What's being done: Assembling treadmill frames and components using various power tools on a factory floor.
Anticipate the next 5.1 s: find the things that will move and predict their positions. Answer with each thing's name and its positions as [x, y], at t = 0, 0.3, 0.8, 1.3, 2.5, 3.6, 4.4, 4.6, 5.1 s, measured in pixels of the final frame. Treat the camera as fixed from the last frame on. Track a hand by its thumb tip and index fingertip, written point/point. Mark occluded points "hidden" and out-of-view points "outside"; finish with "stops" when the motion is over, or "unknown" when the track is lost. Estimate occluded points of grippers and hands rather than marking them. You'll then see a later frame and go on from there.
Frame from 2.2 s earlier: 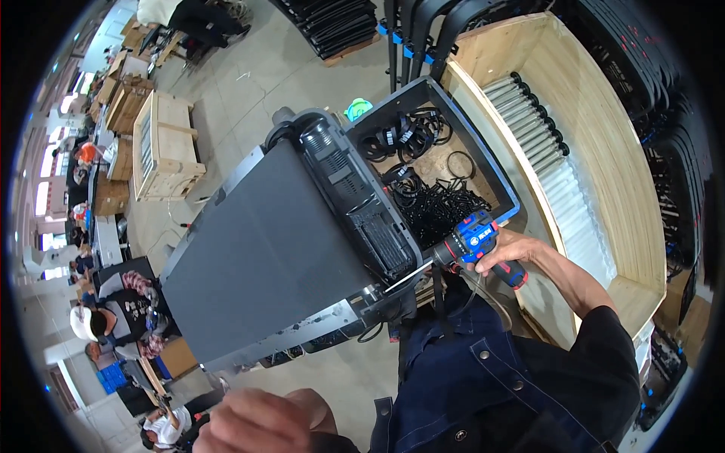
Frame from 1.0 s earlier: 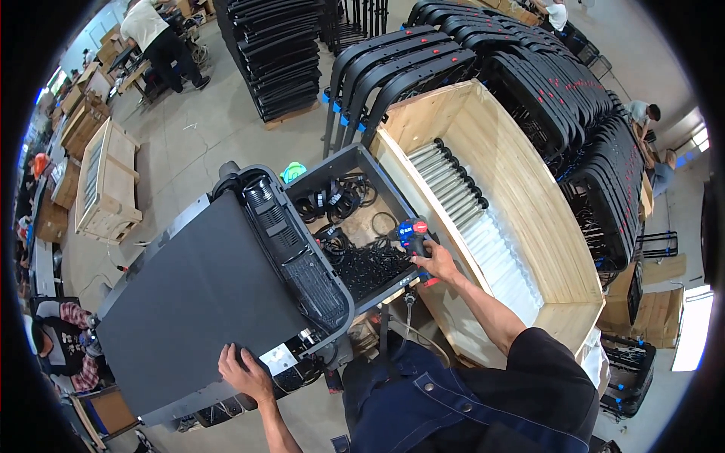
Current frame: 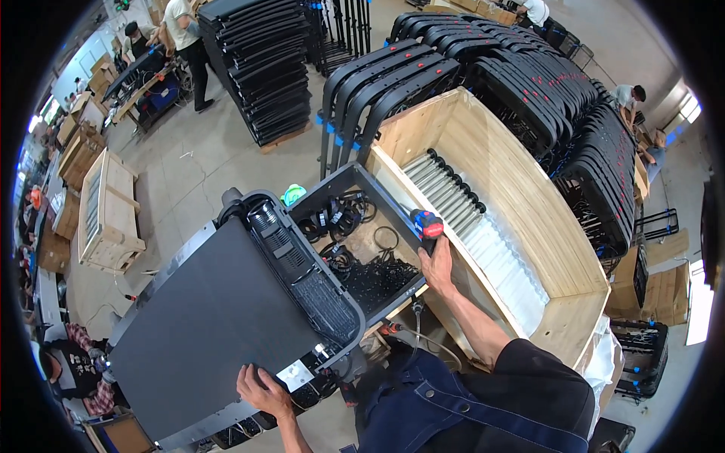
blue cordless drill with long bit: [428, 228] [423, 233] [424, 242] stops
black treadmill deck: [227, 323] [227, 323] [227, 323] [227, 323] [231, 310] [225, 323] [215, 350] [219, 370] [193, 283]
left hand: [259, 373]/[249, 369] [260, 378]/[251, 373] [266, 373]/[254, 368] [206, 408]/[195, 403] [200, 400]/[190, 392] [203, 412]/[193, 405] outside/[170, 445] outside [59, 334]/[57, 325]
right hand: [421, 250]/[434, 237] [421, 259]/[432, 248] [402, 285]/[402, 273] [302, 396]/[307, 388] [328, 338]/[321, 334] [291, 372]/[287, 370] [261, 405]/[241, 405] [243, 427]/[221, 434] [251, 337]/[243, 338]

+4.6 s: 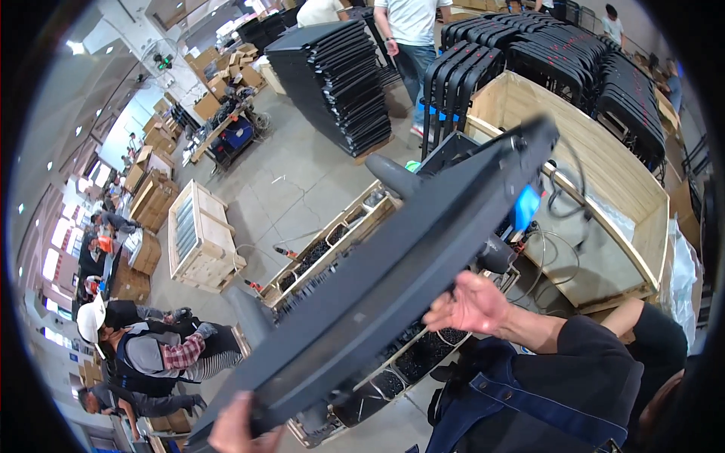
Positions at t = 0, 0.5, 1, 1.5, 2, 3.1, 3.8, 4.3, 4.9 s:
black treadmill deck: [391, 277] [342, 234] [395, 260] [382, 269] [381, 279] stops
blue cordless drill with short bit: [482, 295] [482, 295] [482, 295] [482, 295] [482, 295] [486, 316] [510, 313] [499, 324] [502, 287]
small black L-shaped piece: hidden hidden hidden [426, 351] [394, 207] stops
left hand: [269, 414]/[242, 388] [206, 232]/[197, 237] [286, 236]/[287, 245] [339, 306]/[325, 293] [326, 354]/[326, 344] [460, 339]/[455, 336] [458, 332]/[456, 329] [448, 334]/[453, 331] [441, 309]/[448, 309]
right hand: [448, 275]/[423, 292] [401, 275]/[394, 277] [449, 291]/[441, 292] [430, 349]/[441, 350] [474, 323]/[479, 311] [497, 335]/[492, 327] [510, 334]/[507, 321] [500, 347]/[499, 335] [505, 311]/[499, 293]

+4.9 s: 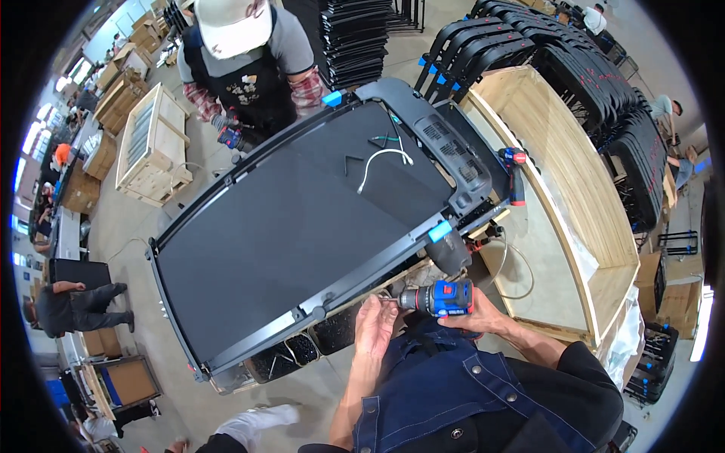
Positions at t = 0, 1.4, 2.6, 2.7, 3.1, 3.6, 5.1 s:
blue cordless drill with short bit: [447, 299] [486, 226] [452, 230] [449, 229] [444, 228] [434, 232] [455, 277]
small black L-shaped piece: [351, 161] [399, 251] hidden hidden hidden hidden hidden
left hand: [372, 296]/[380, 298] [392, 253]/[383, 255] [400, 236]/[398, 232] [400, 235]/[399, 232] [400, 233]/[400, 231] [405, 233]/[404, 231] [386, 303]/[390, 301]
right hand: [442, 323]/[441, 300] [475, 249]/[471, 231] [470, 248]/[464, 233] [469, 246]/[461, 231] [466, 242]/[455, 225] [463, 236]/[449, 222] [465, 297]/[457, 281]

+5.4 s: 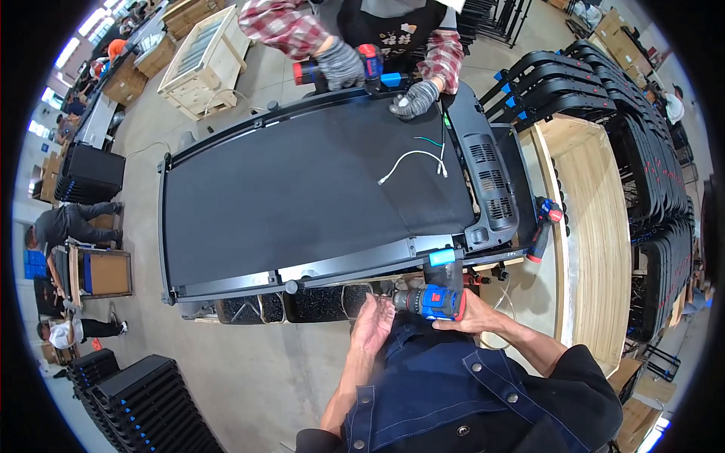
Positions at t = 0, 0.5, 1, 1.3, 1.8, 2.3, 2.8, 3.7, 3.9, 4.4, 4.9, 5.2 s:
blue cordless drill with short bit: [438, 304] [445, 315] [459, 266] [452, 261] [450, 282] [449, 283] [452, 282] [450, 276] [451, 273] [470, 279] [487, 291] [491, 292]
left hand: [367, 295]/[378, 297] [384, 286]/[386, 294] [423, 270]/[436, 274] [423, 269]/[435, 273] [420, 271]/[438, 277] [421, 271]/[438, 276] [424, 272]/[443, 274] [422, 268]/[441, 272] [423, 269]/[441, 274] [411, 267]/[430, 268] [412, 280]/[421, 272] [415, 286]/[422, 277]
right hand: [435, 327]/[436, 307] [447, 330]/[440, 304] [465, 291]/[467, 270] [466, 281]/[464, 263] [478, 277]/[453, 255] [476, 279]/[454, 257] [481, 275]/[453, 254] [482, 278]/[451, 249] [476, 277]/[451, 250] [482, 295]/[462, 259] [491, 316]/[482, 290] [486, 320]/[486, 301]

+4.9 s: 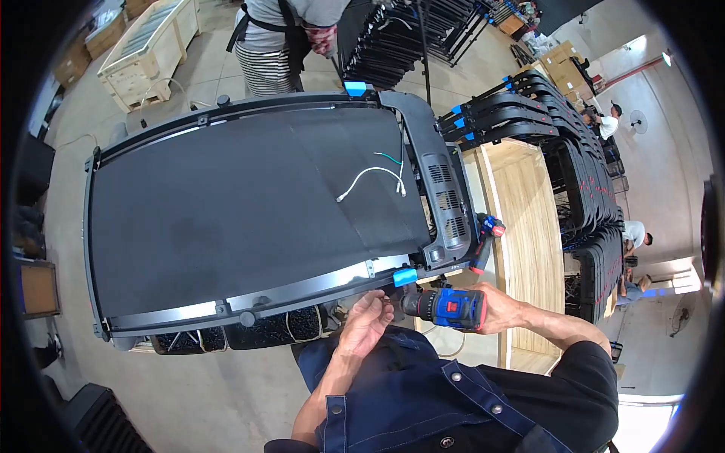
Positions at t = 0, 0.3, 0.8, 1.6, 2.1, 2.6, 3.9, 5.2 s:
black treadmill deck: [278, 213] [278, 213] [278, 213] [278, 213] [278, 213] [278, 213] [174, 332] [89, 406]
blue cordless drill with short bit: [453, 308] [456, 308] [454, 306] [426, 280] [418, 277] [413, 308] hidden hidden
left hand: [374, 301]/[381, 293] [378, 308]/[384, 299] [380, 301]/[388, 294] [383, 285]/[397, 289] [379, 299]/[388, 295] [239, 331]/[215, 315] unknown
right hand: [460, 330]/[448, 307] [456, 334]/[452, 317] [447, 335]/[442, 317] [438, 296]/[427, 276] [432, 288]/[416, 266] [420, 346]/[414, 327] [225, 311]/[237, 305] [104, 410]/[115, 414]

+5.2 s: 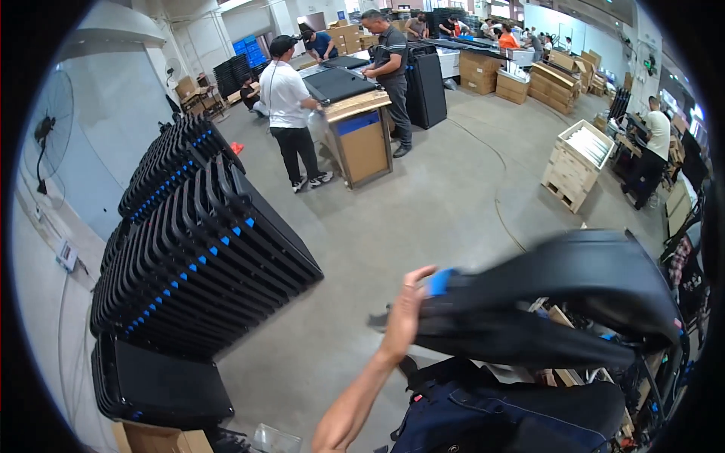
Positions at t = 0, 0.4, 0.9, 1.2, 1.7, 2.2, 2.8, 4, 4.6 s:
black treadmill deck: [532, 311] [433, 277] [400, 201] [377, 171] [367, 139] [360, 137] [406, 56] stops
left hand: [416, 290]/[430, 270] [349, 264]/[358, 264] [343, 175]/[347, 176] [314, 158]/[321, 161] [321, 144]/[325, 145] [320, 144]/[324, 149] [371, 38]/[376, 35] [547, 359]/[548, 356] [564, 383]/[557, 378]
right hand: [495, 327]/[486, 341] [457, 237]/[449, 251] [413, 149]/[407, 159] [431, 139]/[424, 147] [397, 116]/[394, 119] [377, 71]/[379, 71] [379, 76]/[368, 78] [591, 377]/[591, 377] [601, 366]/[600, 366]

